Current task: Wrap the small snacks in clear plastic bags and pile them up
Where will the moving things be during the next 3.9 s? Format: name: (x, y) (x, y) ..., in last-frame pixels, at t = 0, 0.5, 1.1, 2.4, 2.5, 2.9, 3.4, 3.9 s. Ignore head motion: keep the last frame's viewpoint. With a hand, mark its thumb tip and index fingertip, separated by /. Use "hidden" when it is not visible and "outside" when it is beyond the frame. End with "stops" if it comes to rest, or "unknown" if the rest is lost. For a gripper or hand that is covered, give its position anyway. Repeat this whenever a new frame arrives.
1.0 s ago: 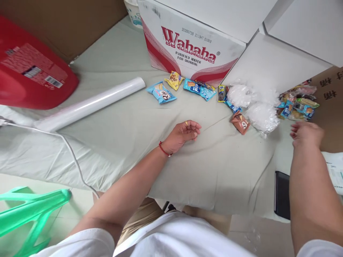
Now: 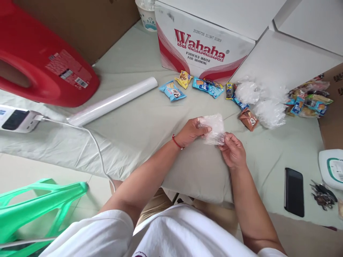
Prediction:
clear plastic bag: (213, 129) (211, 132) (216, 138) (215, 127) (214, 130) (217, 131) (216, 158) (218, 156)
left hand: (215, 129)/(209, 127) (215, 125)/(204, 131) (216, 130)/(201, 135) (198, 109)/(198, 117) (200, 109)/(200, 118) (203, 111)/(203, 121) (214, 129)/(223, 131) (213, 131)/(222, 132)
right hand: (226, 137)/(225, 142) (212, 142)/(217, 135) (224, 136)/(225, 136) (247, 132)/(250, 133) (243, 133)/(250, 128) (235, 136)/(235, 137) (247, 126)/(221, 124) (249, 135)/(250, 135)

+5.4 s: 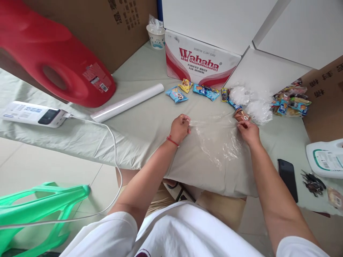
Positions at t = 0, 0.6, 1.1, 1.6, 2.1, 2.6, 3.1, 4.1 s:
clear plastic bag: (217, 139) (208, 139) (211, 140) (209, 138) (210, 139) (211, 144) (207, 146) (205, 140)
left hand: (189, 122)/(189, 121) (174, 132)/(174, 127) (194, 138)/(196, 140) (187, 139)/(188, 139) (178, 137)/(186, 132) (182, 135)/(185, 136) (180, 132)/(181, 121) (178, 119)/(183, 117)
right hand: (238, 122)/(240, 123) (211, 166)/(205, 163) (220, 165)/(210, 162) (232, 157)/(228, 148) (196, 165)/(193, 164) (193, 147)/(190, 145) (186, 165)/(188, 155) (177, 163)/(175, 150)

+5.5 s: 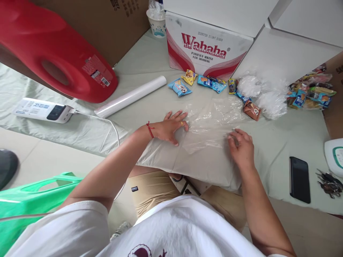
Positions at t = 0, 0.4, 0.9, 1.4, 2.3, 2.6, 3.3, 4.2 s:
clear plastic bag: (212, 126) (214, 133) (213, 141) (205, 140) (213, 140) (212, 140) (211, 143) (210, 139)
left hand: (178, 145)/(185, 132) (190, 129)/(184, 134) (179, 141)/(184, 134) (174, 149)/(192, 129) (174, 150)/(194, 129) unknown
right hand: (229, 138)/(227, 134) (193, 155)/(189, 152) (187, 166)/(183, 166) (223, 138)/(224, 131) (186, 140)/(188, 137) (192, 136)/(191, 137) (178, 161)/(178, 163) unknown

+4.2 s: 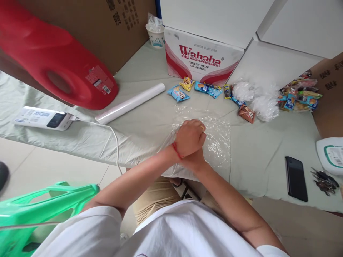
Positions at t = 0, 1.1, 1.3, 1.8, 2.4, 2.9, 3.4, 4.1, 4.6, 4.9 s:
clear plastic bag: (209, 141) (196, 132) (196, 132) (196, 132) (196, 132) (196, 132) (196, 132) (196, 132) (196, 132) (198, 137)
long blue biscuit packet: (214, 91) (216, 92) (225, 101) (198, 128) (195, 132) (201, 132) (201, 132) hidden hidden hidden
light blue square snack packet: (178, 94) (178, 94) (178, 94) (178, 94) (178, 94) (178, 94) (207, 88) (197, 128) (200, 129) (203, 132)
left hand: (199, 129)/(201, 129) (196, 118)/(198, 112) (196, 117)/(198, 113) (191, 117)/(198, 114) (189, 115)/(195, 109) (191, 116)/(194, 110) (190, 116)/(195, 112) (189, 115)/(194, 112) (186, 112)/(192, 110) (196, 128)/(203, 130)

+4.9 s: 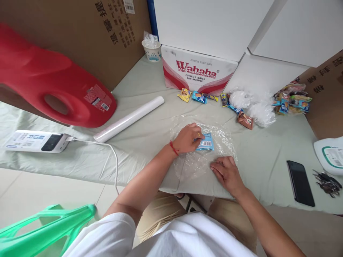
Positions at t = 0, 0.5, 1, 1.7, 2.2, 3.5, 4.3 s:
clear plastic bag: (202, 150) (203, 139) (202, 137) (201, 137) (193, 136) (206, 134) (207, 137)
left hand: (198, 140)/(204, 141) (197, 140)/(205, 141) (200, 143)/(204, 140) (202, 144)/(203, 141) (182, 133)/(177, 123) (200, 140)/(206, 137) (202, 141)/(205, 139)
right hand: (214, 168)/(209, 166) (210, 133)/(208, 135) (213, 143)/(207, 123) (205, 133)/(205, 135) (203, 133)/(204, 135) (231, 145)/(229, 142) (234, 127)/(235, 127)

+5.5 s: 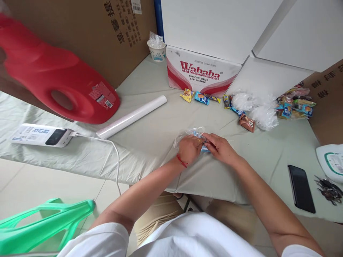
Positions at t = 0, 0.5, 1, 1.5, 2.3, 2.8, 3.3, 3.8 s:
clear plastic bag: (199, 141) (201, 140) (200, 141) (200, 143) (206, 143) (210, 142) (203, 141) (216, 146)
light blue square snack packet: (202, 143) (200, 143) (199, 142) (199, 143) (202, 143) (206, 142) (201, 140) (213, 145)
left hand: (201, 142)/(204, 141) (198, 141)/(202, 144) (187, 137)/(180, 111) (172, 151)/(180, 153) (201, 141)/(196, 141) (203, 142)/(205, 144) (205, 144)/(194, 130) (212, 149)/(217, 141)
right hand: (205, 144)/(199, 135) (204, 144)/(197, 136) (206, 148)/(195, 148) (205, 148)/(194, 147) (206, 154)/(195, 150) (220, 153)/(212, 152) (216, 144)/(219, 143) (217, 150)/(215, 151)

